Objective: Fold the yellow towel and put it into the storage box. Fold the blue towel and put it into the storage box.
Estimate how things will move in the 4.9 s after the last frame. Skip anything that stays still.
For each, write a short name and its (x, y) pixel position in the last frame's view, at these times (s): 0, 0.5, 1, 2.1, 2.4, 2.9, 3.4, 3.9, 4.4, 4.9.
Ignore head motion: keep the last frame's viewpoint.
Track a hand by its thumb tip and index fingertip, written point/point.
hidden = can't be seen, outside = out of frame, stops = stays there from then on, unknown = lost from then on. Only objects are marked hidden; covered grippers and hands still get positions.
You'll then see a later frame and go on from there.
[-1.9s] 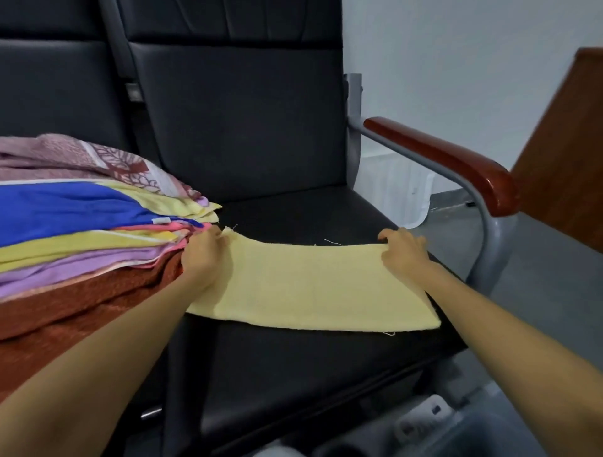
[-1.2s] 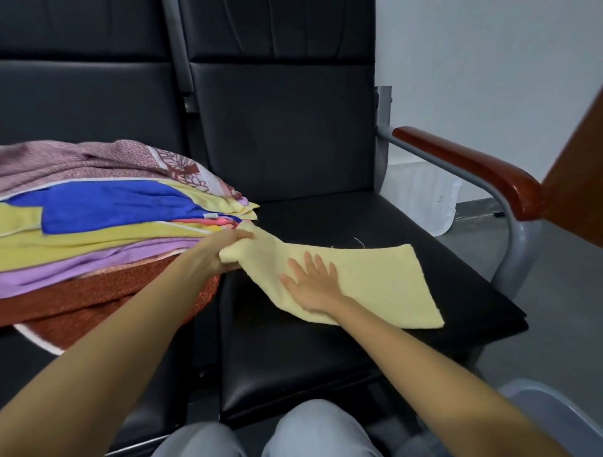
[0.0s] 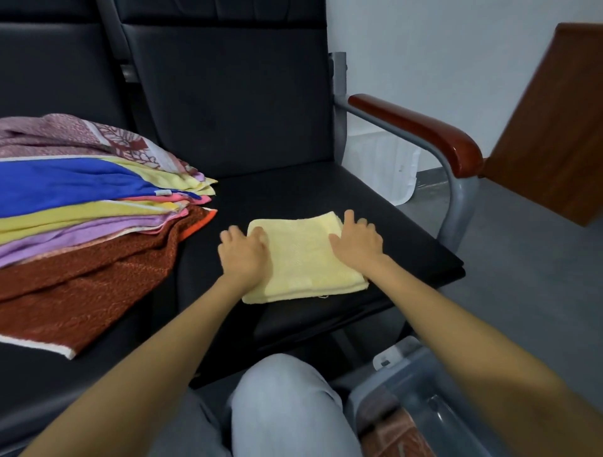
pale yellow towel: (301, 258) (412, 311) outside outside outside outside hidden hidden hidden hidden
rust-brown towel: (80, 287) (80, 287) (80, 287) (80, 287) (80, 287) (80, 287) (80, 287) (28, 292) (44, 308) (115, 308)
left hand: (260, 239)/(256, 229) (349, 258)/(352, 257) (498, 436)/(516, 453) outside outside (459, 328)/(461, 336) (181, 252)/(193, 250) (80, 267)/(74, 269) (97, 271)/(99, 279) (61, 211)/(57, 192)
right hand: (333, 232)/(347, 211) (414, 271)/(407, 273) outside outside outside (490, 362)/(485, 344) (206, 243)/(201, 237) (148, 261)/(135, 248) (147, 278)/(131, 286) (130, 236)/(115, 229)

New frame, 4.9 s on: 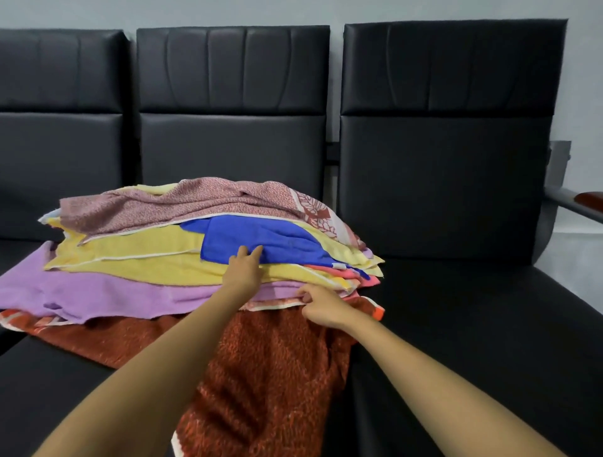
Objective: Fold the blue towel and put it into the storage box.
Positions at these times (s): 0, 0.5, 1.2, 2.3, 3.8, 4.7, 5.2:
blue towel: (264, 240) (244, 257) (436, 309) (503, 385) (485, 408) (540, 453) (551, 442)
left hand: (256, 265)/(257, 247) (328, 248)/(317, 260) (392, 222)/(390, 223) (390, 228)/(392, 230) (369, 373)/(334, 357) (588, 364)/(582, 366) (475, 358)/(471, 337)
right hand: (306, 308)/(293, 295) (328, 294)/(326, 257) (596, 262)/(599, 268) outside outside (598, 371)/(533, 389) outside

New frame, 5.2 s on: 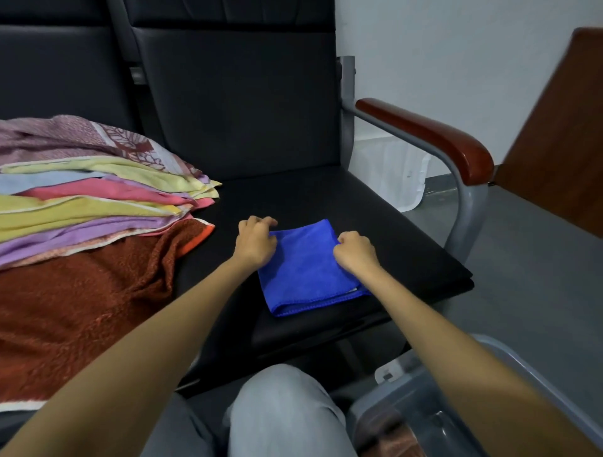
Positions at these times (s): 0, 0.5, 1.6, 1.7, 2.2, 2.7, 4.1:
blue towel: (307, 268) (304, 261) (343, 243) (359, 238) (313, 255) (313, 253) outside
left hand: (272, 234)/(274, 221) (259, 250)/(248, 249) (335, 241)/(336, 240) (352, 222)/(361, 222) (287, 259)/(282, 257) (285, 241)/(279, 249) (445, 439)/(457, 448)
right hand: (346, 249)/(342, 253) (344, 223)/(343, 210) (370, 211)/(371, 212) (381, 185)/(382, 187) (351, 233)/(342, 236) (335, 241)/(341, 246) outside

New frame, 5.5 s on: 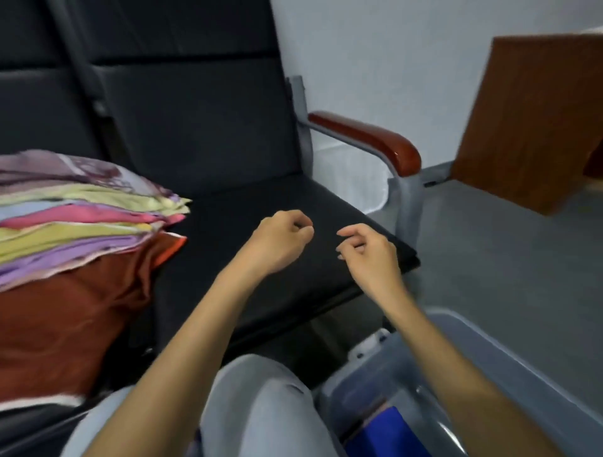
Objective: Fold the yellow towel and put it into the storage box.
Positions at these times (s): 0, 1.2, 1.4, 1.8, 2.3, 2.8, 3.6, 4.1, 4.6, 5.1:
yellow patterned towel with white trim: (57, 237) outside outside outside (81, 289) (224, 254) (232, 260) (222, 217) (200, 227) (197, 238)
left hand: (312, 223)/(318, 222) (27, 228)/(24, 225) (43, 214)/(37, 215) (119, 266)/(107, 254) (65, 287)/(64, 274) (285, 250)/(295, 232) (192, 229)/(191, 243) (158, 214)/(161, 210) (180, 184)/(195, 173) (220, 207)/(215, 207)
right hand: (345, 245)/(336, 236) (101, 244)/(100, 234) (104, 213)/(96, 238) (177, 222)/(170, 224) (295, 226)/(295, 227) (310, 177)/(308, 171) (294, 216)/(282, 212) (317, 227)/(323, 228) (251, 181)/(257, 195) (230, 186)/(215, 190)

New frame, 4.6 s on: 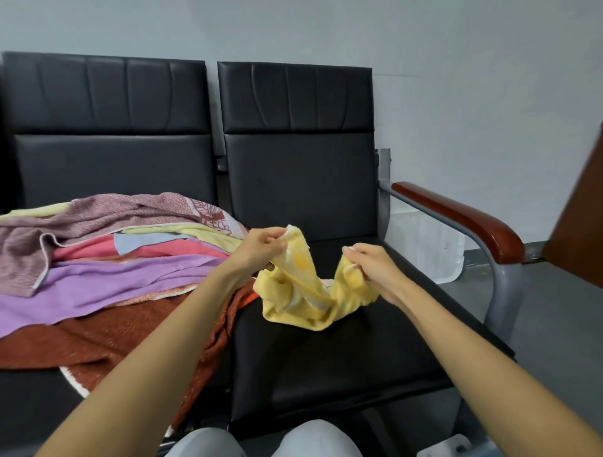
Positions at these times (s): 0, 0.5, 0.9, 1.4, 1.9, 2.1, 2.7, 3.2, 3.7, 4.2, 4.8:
yellow patterned towel with white trim: (309, 294) (312, 306) (293, 304) (263, 296) (293, 268) (296, 262) (313, 228) (311, 242) (302, 253) (317, 273) (311, 304)
left hand: (284, 243)/(298, 236) (316, 271)/(310, 269) (276, 239)/(273, 238) (211, 221)/(226, 215) (214, 220)/(227, 215) (209, 228)/(226, 224) (186, 167)/(200, 158) (176, 158)/(193, 152) (159, 154)/(178, 146) (205, 169)/(219, 154) (267, 246)/(267, 221)
right hand: (344, 249)/(349, 264) (328, 252)/(315, 255) (307, 288)/(316, 286) (291, 317)/(282, 313) (343, 270)/(341, 252) (384, 254)/(378, 252) (405, 155)/(391, 165) (431, 133)/(415, 145) (439, 126)/(431, 144) (432, 168)/(426, 161) (375, 265)/(373, 241)

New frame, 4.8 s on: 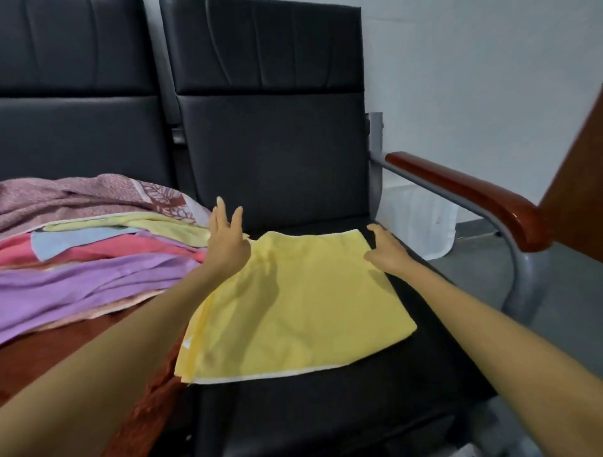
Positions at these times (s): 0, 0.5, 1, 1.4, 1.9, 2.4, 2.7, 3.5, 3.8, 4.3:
yellow patterned towel with white trim: (297, 306) (299, 302) (303, 303) (324, 320) (340, 366) (309, 334) (330, 325) (311, 306) (319, 308) (329, 310)
left hand: (238, 239)/(237, 207) (273, 377)/(293, 332) (207, 365)/(230, 327) (237, 357)/(244, 362) (249, 335)/(265, 334) (240, 311)/(235, 304) (257, 297)/(247, 305) (227, 267)/(225, 268) (237, 267)/(220, 269) (242, 290)/(232, 297)
right hand: (371, 255)/(368, 225) (376, 318)/(371, 305) (418, 327)/(413, 313) (473, 358)/(451, 333) (506, 314)/(513, 326) (385, 282)/(382, 295) (429, 284)/(428, 298) (385, 262)/(386, 245) (398, 271)/(399, 247) (289, 304)/(292, 282)

